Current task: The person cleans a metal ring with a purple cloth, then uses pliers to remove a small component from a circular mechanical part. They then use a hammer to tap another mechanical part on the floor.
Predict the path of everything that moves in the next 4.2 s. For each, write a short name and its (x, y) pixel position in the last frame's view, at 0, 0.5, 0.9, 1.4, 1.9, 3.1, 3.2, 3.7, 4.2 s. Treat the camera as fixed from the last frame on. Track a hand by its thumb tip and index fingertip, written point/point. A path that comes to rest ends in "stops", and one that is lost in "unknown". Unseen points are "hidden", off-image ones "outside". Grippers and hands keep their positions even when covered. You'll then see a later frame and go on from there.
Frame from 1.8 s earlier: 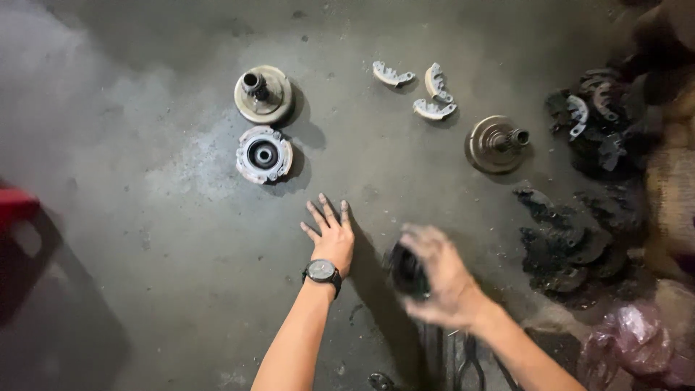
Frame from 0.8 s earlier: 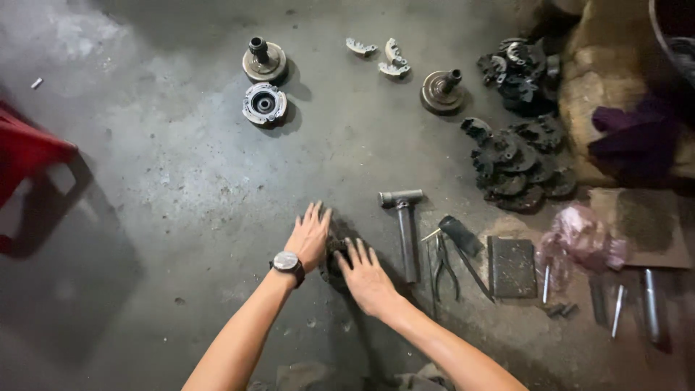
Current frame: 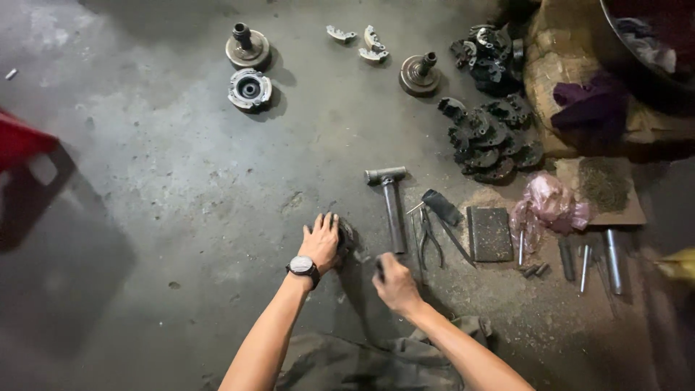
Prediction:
screwdriver with thick black handle: (439, 205) (439, 205) (439, 204) (412, 221) (366, 236) (371, 230) (373, 221) (364, 234) (359, 230)
left hand: (336, 252)/(334, 217) (336, 257)/(335, 216) (339, 258)/(336, 217) (353, 266)/(328, 223) (362, 259)/(331, 226) (355, 262)/(329, 216) (357, 264)/(333, 219) (357, 265)/(334, 222) (363, 261)/(334, 225)
right hand: (378, 276)/(382, 262) (424, 235)/(430, 229) (443, 215)/(456, 195) (409, 230)/(411, 213) (366, 240)/(363, 228) (375, 231)/(382, 230) (375, 229)/(381, 225) (365, 239)/(359, 226) (365, 239)/(356, 226)

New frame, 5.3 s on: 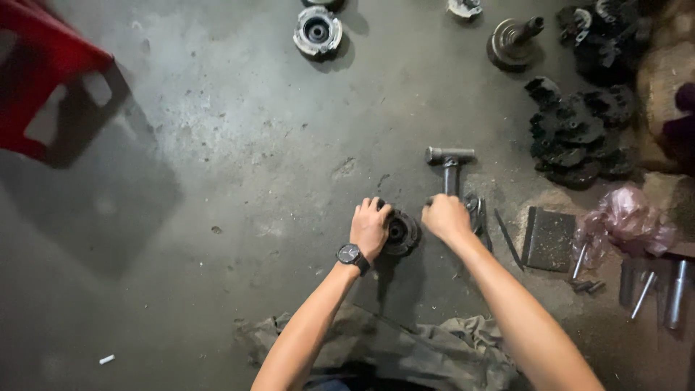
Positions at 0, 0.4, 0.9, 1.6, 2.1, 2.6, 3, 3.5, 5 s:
dark round clutch assembly: (396, 232) (398, 232) (401, 236) (394, 231) (400, 217) (403, 219) (402, 216) (406, 225) (401, 227)
screwdriver with thick black handle: (430, 202) hidden hidden (428, 200) (438, 213) (426, 218) (423, 212) (417, 207) hidden
left hand: (386, 219)/(390, 209) (387, 224)/(392, 217) (392, 230)/(397, 218) (373, 199)/(375, 187) (409, 242)/(384, 194) (406, 245)/(390, 199) (405, 232)/(390, 196) (402, 210)/(397, 197) (378, 186)/(375, 182)
right hand: (427, 204)/(431, 201) (432, 208)/(431, 208) (431, 212)/(431, 211) (431, 209)/(430, 207) (429, 211)/(431, 200) (419, 217)/(418, 204) (421, 220)/(416, 203) (416, 211)/(416, 206) (439, 207)/(437, 204)

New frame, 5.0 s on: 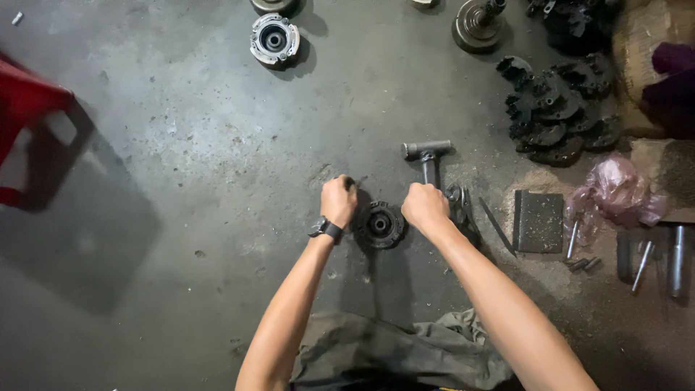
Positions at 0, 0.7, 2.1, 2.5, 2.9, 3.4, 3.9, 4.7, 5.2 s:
dark round clutch assembly: (380, 225) (380, 214) (386, 220) (387, 217) (388, 219) (384, 214) (383, 212) (374, 211) (375, 215)
screwdriver with thick black handle: hidden (406, 210) (394, 207) (395, 201) (420, 204) (492, 184) (491, 199) stops
left hand: (354, 186)/(351, 182) (388, 242)/(362, 193) (381, 209)/(372, 199) (383, 205)/(377, 194) (375, 210)/(380, 198) (367, 203)/(370, 189) (342, 197)/(340, 183) (356, 223)/(349, 216) (354, 220)/(347, 219)
right hand: (415, 200)/(415, 197) (404, 209)/(404, 200) (401, 216)/(394, 208) (398, 205)/(401, 194) (411, 200)/(418, 197) (460, 174)/(485, 159) (419, 174)/(440, 157) (393, 219)/(396, 224) (393, 224)/(398, 224)

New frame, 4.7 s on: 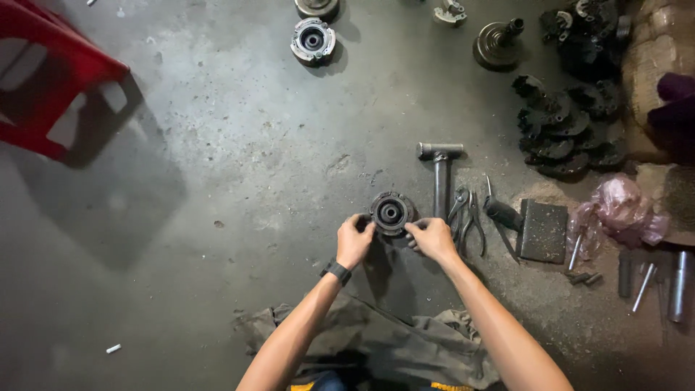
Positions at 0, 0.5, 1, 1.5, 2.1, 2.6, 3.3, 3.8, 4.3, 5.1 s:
T-shaped metal hammer: (441, 177) (441, 177) (441, 177) (444, 168) (415, 222) (416, 219) (436, 200) (436, 200) (411, 223) (438, 206)
thin metal ring with three tabs: (391, 212) (392, 216) (366, 190) (369, 177) stops
dark plain metal ring: hidden hidden hidden hidden hidden hidden (382, 197) (374, 171) stops
left hand: (372, 223)/(367, 216) (371, 221)/(363, 220) (346, 193)/(341, 192) (402, 239)/(376, 195) (402, 240)/(380, 194) (396, 243)/(378, 199) (386, 207)/(386, 192) (374, 188)/(360, 166) (402, 243)/(383, 192) (398, 221)/(383, 189)
right hand: (407, 224)/(410, 230) (408, 228)/(412, 230) (414, 191)/(416, 185) (440, 186)/(454, 178) (413, 239)/(419, 215) (414, 237)/(420, 214) (432, 215)/(442, 196) (433, 215)/(441, 196) (413, 238)/(419, 215) (434, 224)/(442, 206)

